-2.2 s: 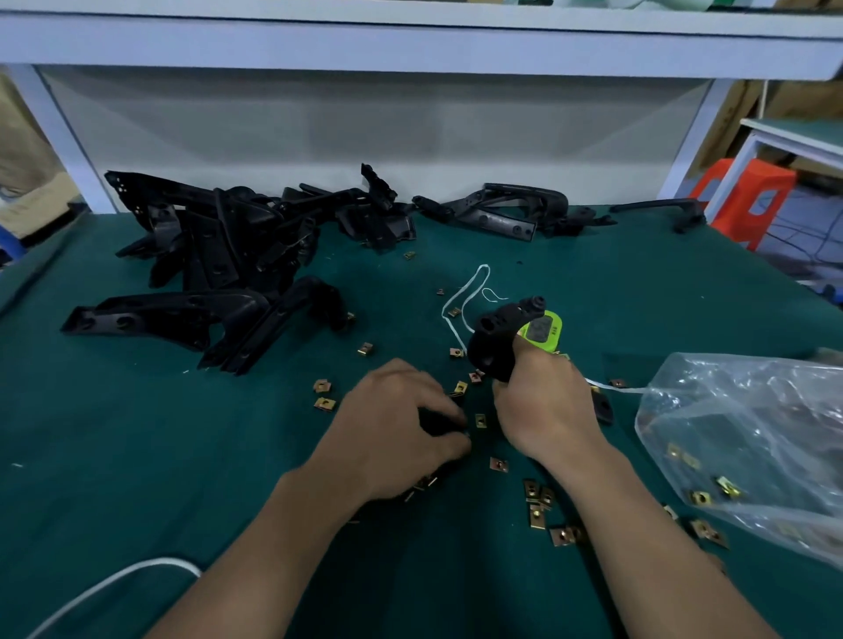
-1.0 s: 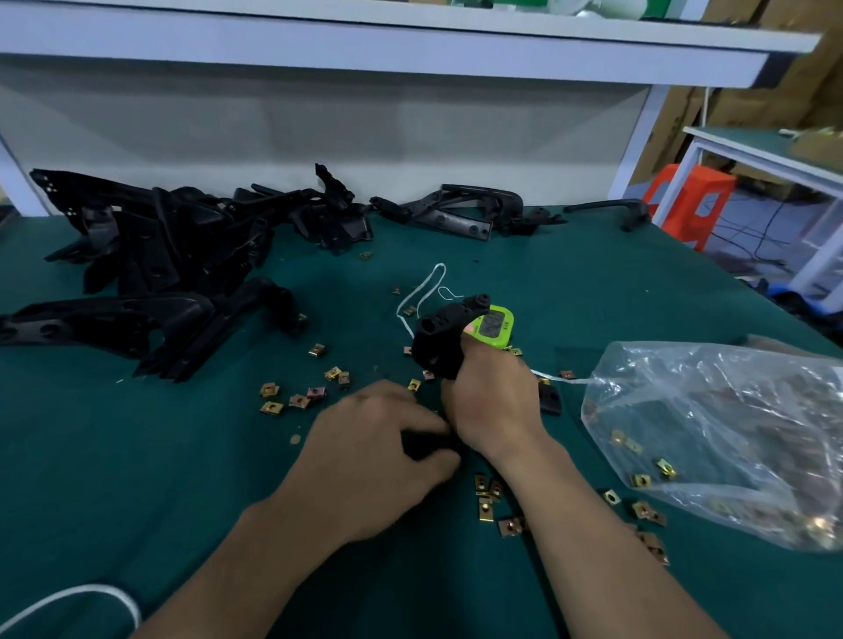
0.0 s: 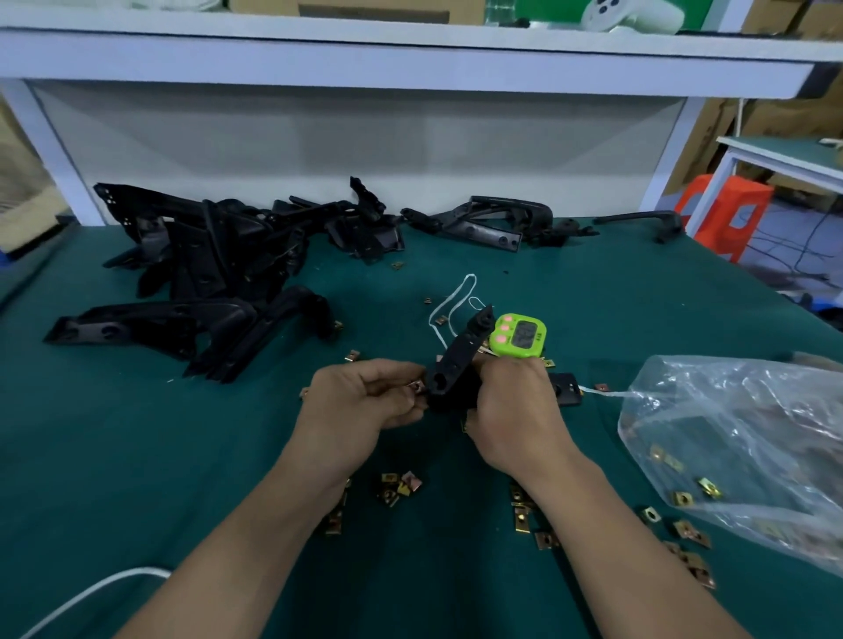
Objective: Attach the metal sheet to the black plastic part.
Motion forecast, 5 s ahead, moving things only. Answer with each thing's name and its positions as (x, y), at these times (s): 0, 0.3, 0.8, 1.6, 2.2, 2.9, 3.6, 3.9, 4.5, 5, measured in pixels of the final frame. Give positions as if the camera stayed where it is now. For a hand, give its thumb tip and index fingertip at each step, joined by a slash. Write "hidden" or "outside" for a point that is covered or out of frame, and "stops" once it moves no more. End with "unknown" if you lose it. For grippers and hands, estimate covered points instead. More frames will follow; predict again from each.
black plastic bracket: (458, 369) (459, 375) (450, 385) (440, 397) (430, 408) (493, 358) (476, 361) (465, 367) (472, 354) (464, 357)
small brass metal clip: (416, 386) (414, 387) (421, 376) (415, 377) (419, 384) (497, 328) (482, 331) (469, 337) (483, 323) (475, 327)
left hand: (409, 396)/(422, 379) (405, 395)/(423, 371) (420, 380)/(426, 373) (411, 383)/(413, 365) (410, 384)/(409, 363) (417, 405)/(428, 390) (427, 379)/(433, 401) (411, 385)/(414, 392) (393, 365)/(407, 370) (418, 400)/(421, 393)
right hand: (479, 405)/(472, 394) (496, 408)/(463, 398) (493, 421)/(454, 399) (481, 404)/(453, 410) (472, 408)/(463, 423) (533, 396)/(511, 385) (514, 396)/(492, 386) (493, 408)/(472, 396) (485, 401)/(453, 386) (483, 404)/(451, 389)

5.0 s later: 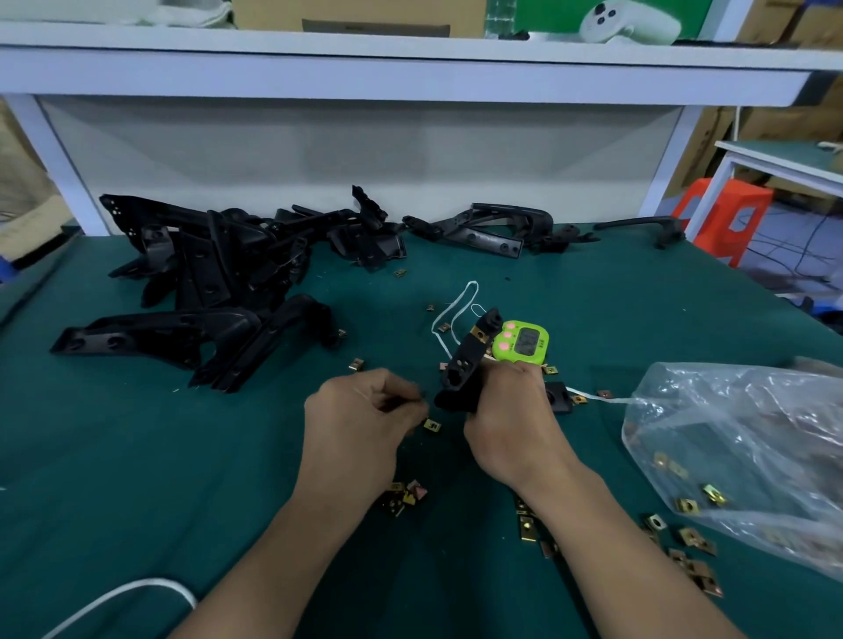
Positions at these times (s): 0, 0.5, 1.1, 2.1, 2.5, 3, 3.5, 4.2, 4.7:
black plastic bracket: (468, 365) (469, 364) (460, 377) (455, 396) (446, 399) (449, 399) (443, 392) (446, 389) (452, 386)
small brass metal clip: (478, 335) (479, 335) (461, 354) (451, 372) (442, 379) (451, 381) (442, 372) (447, 370) (452, 370)
small brass metal clip: hidden hidden (432, 420) hidden hidden (428, 420) (424, 412) (419, 401) (426, 403)
left hand: (422, 408)/(425, 401) (404, 369)/(393, 357) (425, 393)/(444, 394) (437, 415)/(449, 418) (429, 413)/(415, 444) (450, 427)/(429, 457) (413, 394)/(420, 422) (411, 382)/(436, 399) (449, 404)/(434, 437)
right hand: (487, 412)/(455, 397) (490, 411)/(458, 397) (494, 418)/(461, 404) (504, 406)/(475, 406) (489, 413)/(470, 415) (490, 411)/(476, 409) (493, 417)/(465, 411) (492, 421)/(471, 413) (489, 418)/(480, 415)

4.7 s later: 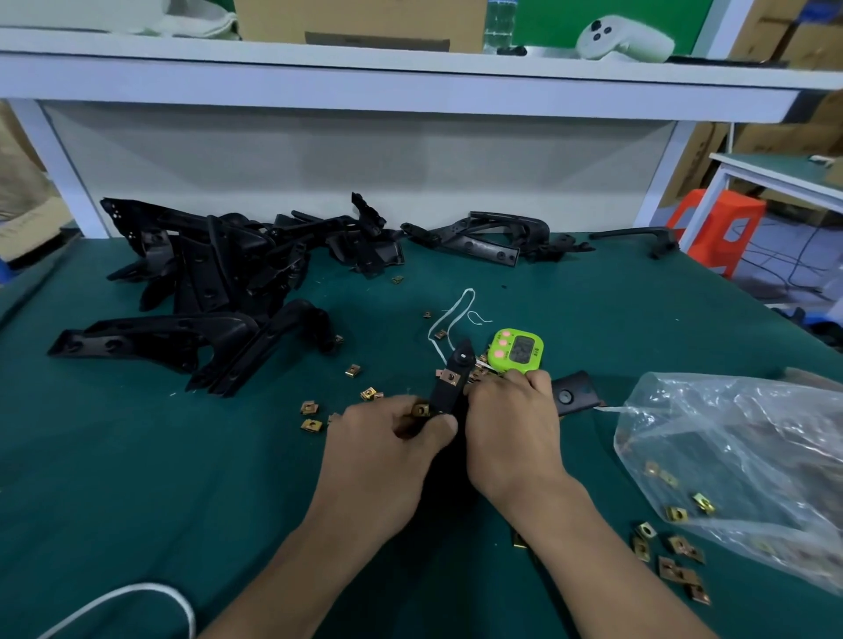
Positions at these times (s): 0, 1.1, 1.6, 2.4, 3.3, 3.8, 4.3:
black plastic bracket: (448, 393) (444, 404) (443, 407) (445, 398) (458, 373) outside outside
small brass metal clip: (448, 377) (445, 385) (442, 387) (453, 374) (463, 358) hidden hidden
small brass metal clip: (421, 410) (420, 419) (420, 422) (432, 412) (428, 387) hidden hidden
left hand: (445, 411)/(429, 444) (416, 418)/(445, 414) (420, 423)/(419, 425) (442, 429)/(443, 428) (443, 398)/(465, 329) (810, 380)/(840, 339) outside
right hand: (483, 425)/(475, 422) (498, 430)/(476, 428) (495, 428)/(473, 424) (481, 425)/(478, 423) (487, 411)/(485, 405) outside outside

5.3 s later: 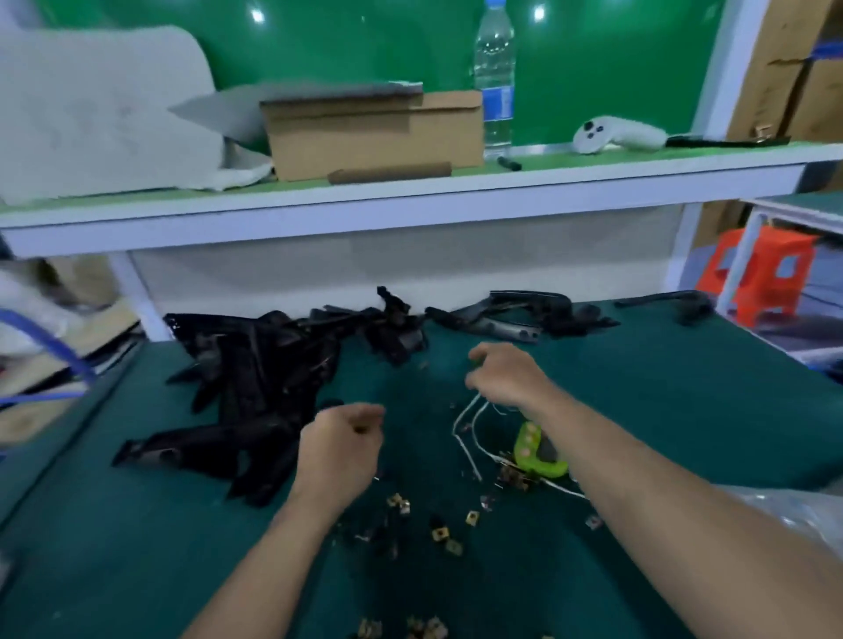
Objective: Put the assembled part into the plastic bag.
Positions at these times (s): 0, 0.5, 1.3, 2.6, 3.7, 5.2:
black plastic bracket: hidden hidden hidden (386, 439) (523, 514) (485, 522)
large pile of black plastic parts: (270, 375) (270, 369) (357, 350) (382, 339) stops
small bunch of black plastic parts: (514, 316) (509, 320) (458, 334) (483, 327) stops
left hand: (373, 425)/(387, 407) (244, 349)/(189, 365) (310, 351)/(287, 342) (361, 470)/(379, 431) (370, 516)/(391, 507) (429, 541)/(423, 483)
right hand: (474, 380)/(471, 362) (477, 296)/(509, 294) (474, 357)/(466, 344) (374, 423)/(358, 445) (514, 476)/(524, 464) (461, 479)/(458, 489)

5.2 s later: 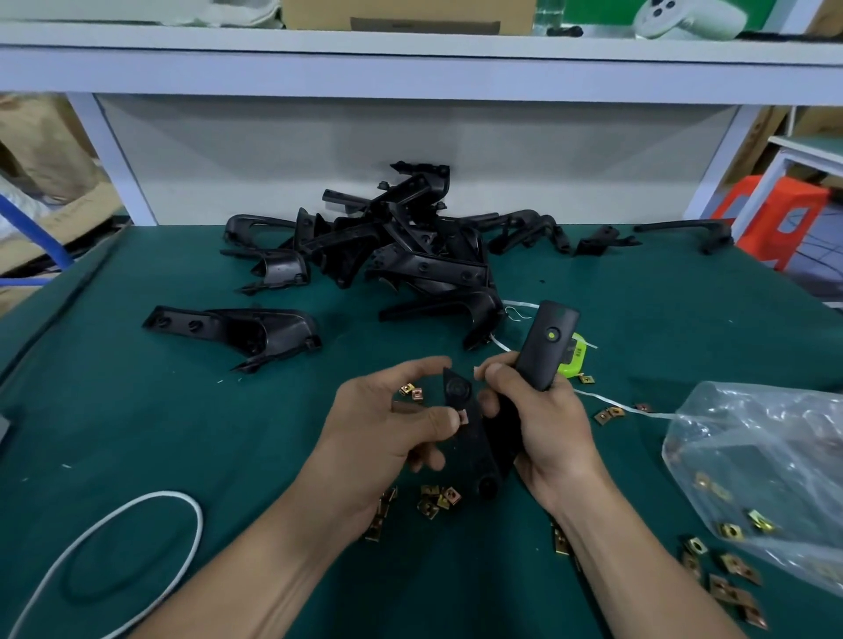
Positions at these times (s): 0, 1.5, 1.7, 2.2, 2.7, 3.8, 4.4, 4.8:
black plastic bracket: (507, 408) (499, 428) (492, 434) (514, 404) (511, 399) (519, 396) (509, 409) (508, 412)
small brass metal clip: (462, 416) (447, 426) (446, 437) (471, 381) (469, 374) (478, 374) (464, 397) (467, 401)
small brass metal clip: hidden hidden hidden (423, 382) (455, 411) (463, 422) (467, 445) (475, 449)
left hand: (455, 418)/(452, 365) (447, 405)/(446, 418) (439, 415)/(449, 415) (419, 392)/(425, 386) (446, 413)/(452, 424) (457, 428)/(463, 443) (460, 447)/(464, 467) (466, 454)/(473, 476)
right hand: (485, 368)/(483, 376) (463, 390)/(459, 386) (452, 408)/(457, 404) (499, 363)/(494, 367) (503, 350)/(505, 357) (515, 344)/(515, 354) (511, 356)/(509, 366) (513, 355)/(510, 370)

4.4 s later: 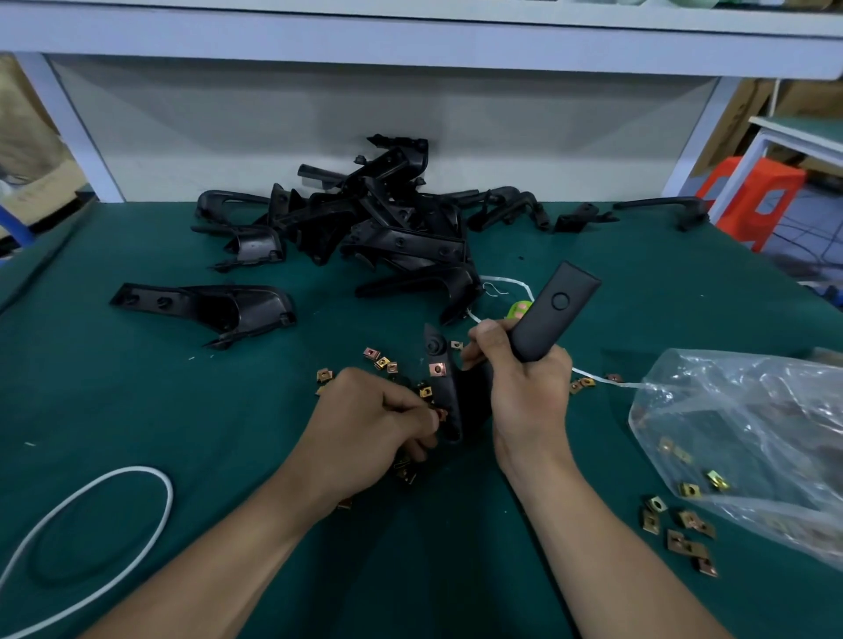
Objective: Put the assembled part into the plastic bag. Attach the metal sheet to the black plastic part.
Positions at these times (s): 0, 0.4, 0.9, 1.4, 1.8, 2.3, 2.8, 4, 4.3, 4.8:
black plastic bracket: (481, 379) (480, 383) (477, 378) (487, 371) (485, 372) (476, 363) (570, 331) hidden hidden hidden
black plastic bracket: (436, 281) (436, 281) (436, 281) (436, 281) (436, 281) (436, 281) (436, 281) (436, 281) (436, 281) (416, 283)
small brass metal clip: (437, 369) (440, 372) (435, 361) (453, 345) (449, 352) (435, 339) (523, 283) hidden hidden hidden
small brass metal clip: (439, 415) (446, 418) hidden hidden hidden (425, 382) hidden hidden hidden hidden
left hand: (432, 417)/(435, 436) (438, 423)/(444, 444) (448, 404)/(442, 431) (450, 389)/(434, 413) (455, 386)/(451, 410) (450, 380)/(435, 414) (543, 331)/(565, 297) (825, 302)/outside (487, 267)/(517, 270) (354, 360)/(365, 349)
right hand: (483, 328)/(481, 337) (486, 326)/(482, 341) (473, 325)/(471, 342) (480, 323)/(479, 338) (487, 322)/(489, 333) (477, 319)/(474, 330) (574, 313)/(553, 300) outside (587, 295)/(575, 276) (440, 300)/(445, 249)

